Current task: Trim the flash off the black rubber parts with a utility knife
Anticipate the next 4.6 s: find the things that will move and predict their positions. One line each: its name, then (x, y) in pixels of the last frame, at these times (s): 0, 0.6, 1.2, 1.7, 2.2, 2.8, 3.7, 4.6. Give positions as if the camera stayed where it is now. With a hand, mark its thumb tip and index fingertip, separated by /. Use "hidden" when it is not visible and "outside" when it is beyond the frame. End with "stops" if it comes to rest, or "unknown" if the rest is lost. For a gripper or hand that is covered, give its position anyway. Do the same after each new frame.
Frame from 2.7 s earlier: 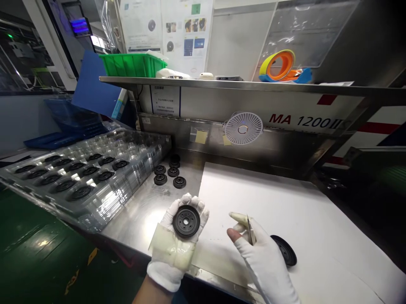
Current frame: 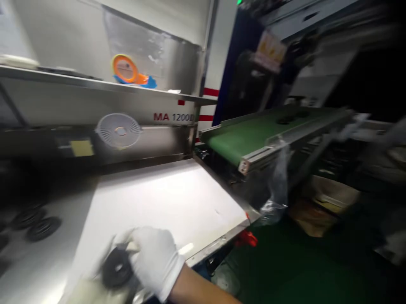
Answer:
round black rubber part: (117, 268) (89, 271) (95, 271) (97, 271) (95, 269) (96, 261) (98, 269) (97, 270)
small metal utility knife: hidden (126, 254) (122, 255) (124, 257) (117, 269) hidden hidden hidden
left hand: (128, 233)/(137, 225) (89, 240)/(93, 237) (97, 239)/(100, 234) (97, 240)/(102, 235) (93, 240)/(96, 236) (84, 241)/(89, 232) (95, 247)/(105, 226) (93, 246)/(99, 233)
right hand: (124, 253)/(120, 245) (124, 262)/(125, 261) (125, 255)/(130, 264) (127, 259)/(131, 270) (120, 270)/(122, 281) (113, 275)/(116, 287) (119, 269)/(121, 282) (123, 267)/(125, 277)

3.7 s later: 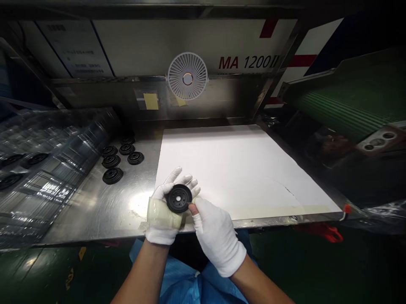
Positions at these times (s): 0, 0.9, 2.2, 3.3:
left hand: (177, 182)/(180, 169) (176, 181)/(178, 173) (175, 185)/(182, 173) (173, 181)/(172, 172)
right hand: (194, 205)/(194, 213) (197, 204)/(196, 211) (195, 206)/(195, 214) (188, 210)/(188, 220)

